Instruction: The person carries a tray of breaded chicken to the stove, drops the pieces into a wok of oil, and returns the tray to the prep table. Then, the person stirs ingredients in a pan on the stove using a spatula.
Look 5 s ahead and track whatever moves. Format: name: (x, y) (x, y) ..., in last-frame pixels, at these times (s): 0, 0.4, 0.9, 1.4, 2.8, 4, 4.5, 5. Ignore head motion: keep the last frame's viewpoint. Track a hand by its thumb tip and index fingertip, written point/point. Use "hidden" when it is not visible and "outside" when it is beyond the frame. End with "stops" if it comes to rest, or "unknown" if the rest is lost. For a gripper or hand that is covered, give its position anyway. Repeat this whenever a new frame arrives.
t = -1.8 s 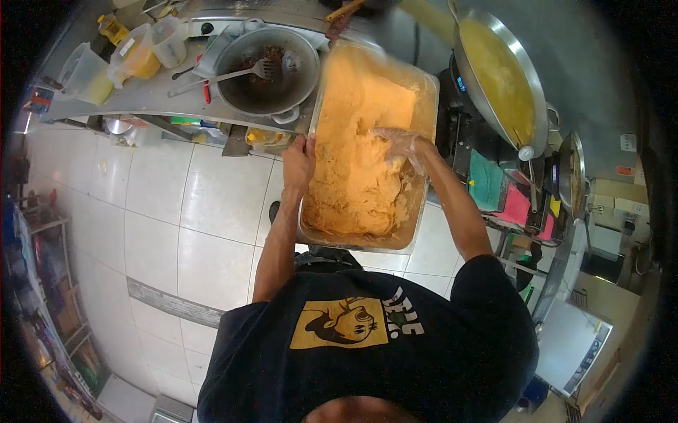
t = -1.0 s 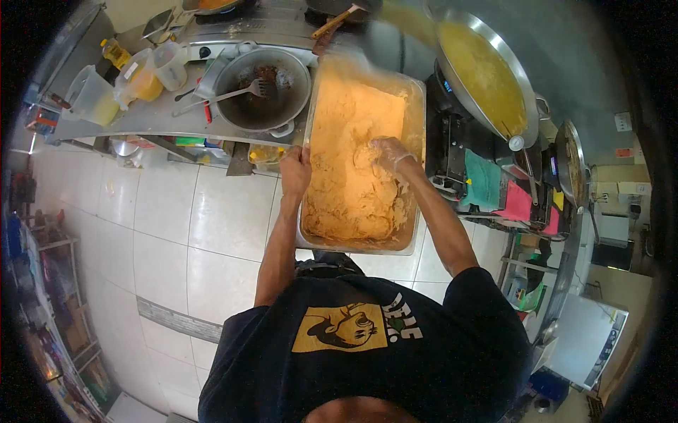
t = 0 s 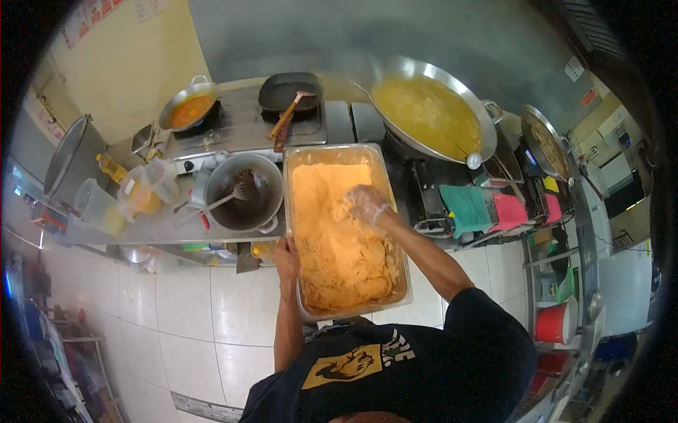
breaded chicken piece: (343, 208) (440, 93) (439, 115) hidden hidden hidden hidden hidden
breaded chicken piece: hidden hidden hidden hidden (313, 247) (419, 117) (432, 100) hidden
right hand: (354, 208)/(354, 194) (447, 80)/(449, 74) (439, 94)/(444, 91) (359, 220)/(361, 214) (318, 243)/(312, 239) (431, 94)/(427, 85) (434, 86)/(435, 84) (320, 235)/(321, 227)

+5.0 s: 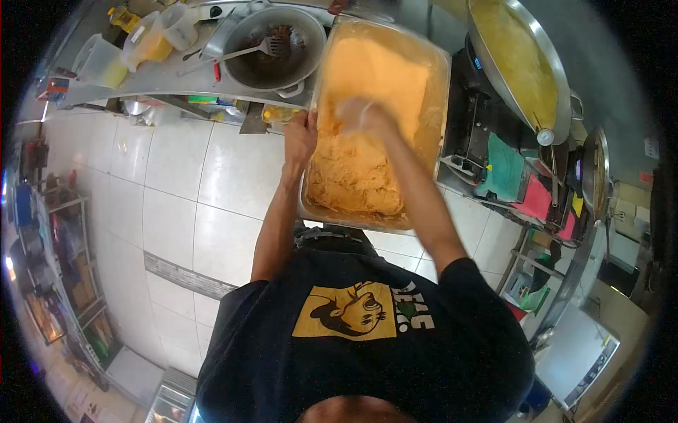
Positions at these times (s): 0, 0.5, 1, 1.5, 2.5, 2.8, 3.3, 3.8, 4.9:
breaded chicken piece: hidden hidden hidden hidden (366, 152) (361, 151) (383, 146) (381, 133) (541, 79)
right hand: (351, 122)/(355, 114) (371, 165)/(374, 142) (381, 158)/(390, 139) (356, 140)/(358, 127) (373, 155)/(354, 130) (368, 156)/(355, 143) (395, 145)/(390, 127) (400, 139)/(400, 120) (557, 42)/(563, 35)

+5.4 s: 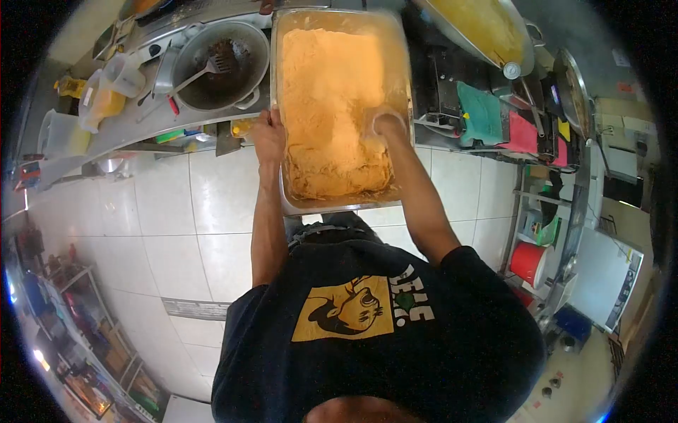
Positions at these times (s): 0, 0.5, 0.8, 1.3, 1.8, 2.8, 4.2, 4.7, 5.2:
breaded chicken piece: hidden hidden hidden hidden (353, 145) (340, 133) (461, 6) hidden hidden
right hand: (357, 136)/(355, 118) (353, 146)/(361, 131) (367, 139)/(370, 125) (379, 140)/(384, 134) (346, 142)/(345, 118) (347, 130)/(336, 115) outside (346, 118)/(355, 96) (326, 123)/(330, 103)

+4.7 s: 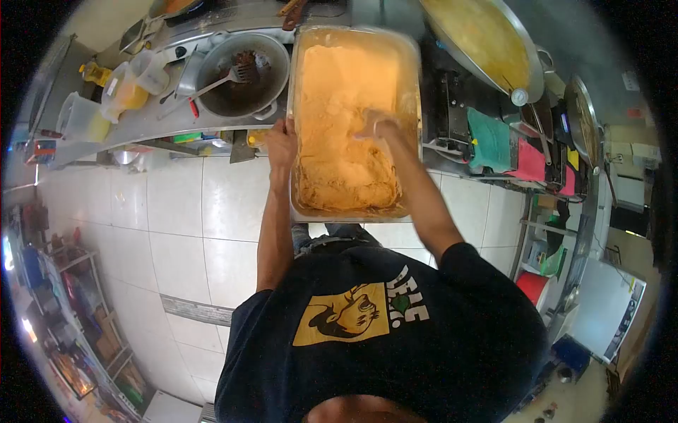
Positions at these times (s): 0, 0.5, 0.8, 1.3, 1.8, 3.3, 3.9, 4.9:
metal tray of orange breading: (353, 124) (351, 125) (348, 124) (351, 123) (351, 123) (351, 124) (358, 117) (356, 109)
breaded chicken piece: hidden hidden hidden hidden (357, 161) (361, 160) (367, 136) (474, 5)
right hand: (357, 137)/(367, 116) (337, 140)/(343, 121) (354, 142)/(355, 124) (328, 165)/(329, 149) (365, 167)/(357, 160) (365, 154)/(364, 142) (365, 137)/(364, 123) outside

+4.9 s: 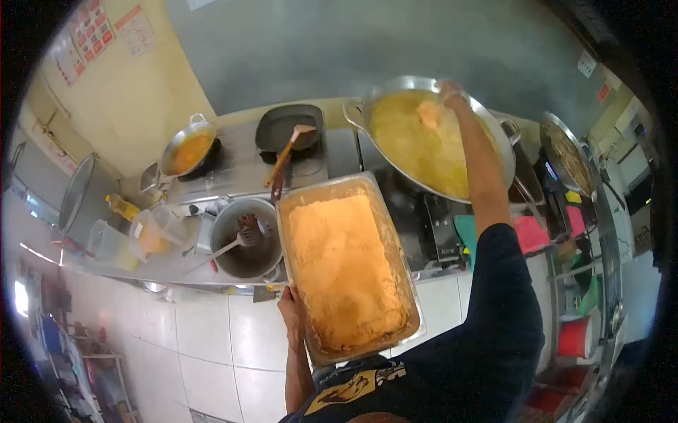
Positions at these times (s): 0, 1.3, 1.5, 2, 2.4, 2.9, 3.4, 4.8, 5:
metal tray of orange breading: (345, 266) (340, 279) stops
breaded chicken piece: hidden (357, 309) (363, 312) (376, 315) (376, 319) (356, 320) (372, 312) hidden hidden
right hand: (436, 87)/(438, 83) (356, 301)/(364, 281) (370, 295)/(366, 273) (371, 315)/(364, 298) (372, 313)/(369, 296) (360, 324)/(353, 318) (376, 311)/(380, 294) (379, 306)/(393, 291) (369, 330)/(381, 315)

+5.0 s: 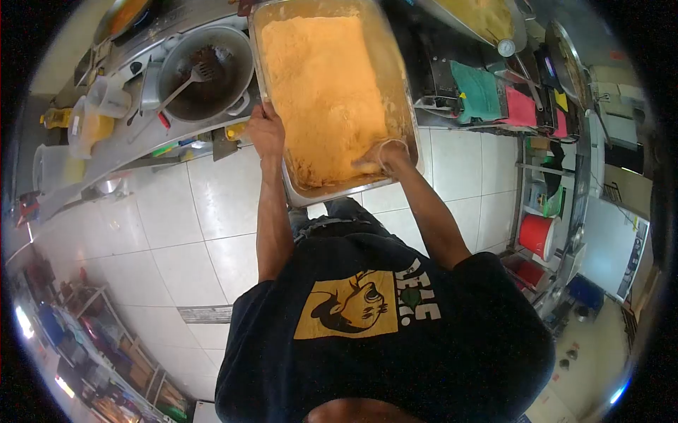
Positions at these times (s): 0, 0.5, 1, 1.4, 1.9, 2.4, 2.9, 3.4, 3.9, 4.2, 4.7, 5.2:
metal tray of orange breading: (331, 99) (331, 96) (329, 94) (328, 92) (332, 94) (337, 92) (336, 87) (334, 90) (332, 112) (398, 203) (525, 240) (570, 232)
breaded chicken piece: hidden hidden (317, 171) (340, 149) (342, 121) (387, 112) outside hidden hidden hidden hidden hidden
left hand: (268, 101)/(269, 115) (264, 101)/(266, 113) (263, 100)/(265, 110) (265, 100)/(267, 110) (266, 99)/(267, 109) (265, 100)/(266, 111) (265, 107)/(265, 117) (264, 108)/(267, 116) (258, 125)/(259, 131) (324, 208)/(324, 212) (524, 219)/(515, 217) (575, 208)/(569, 206)
right hand: (360, 164)/(370, 148) (347, 162)/(344, 158) (322, 169)/(316, 162) (346, 150)/(337, 132) (358, 126)/(355, 111) (406, 100)/(407, 83) outside outside (402, 127)/(399, 127) (448, 219)/(445, 220) (525, 260)/(522, 262) (567, 250)/(562, 253)

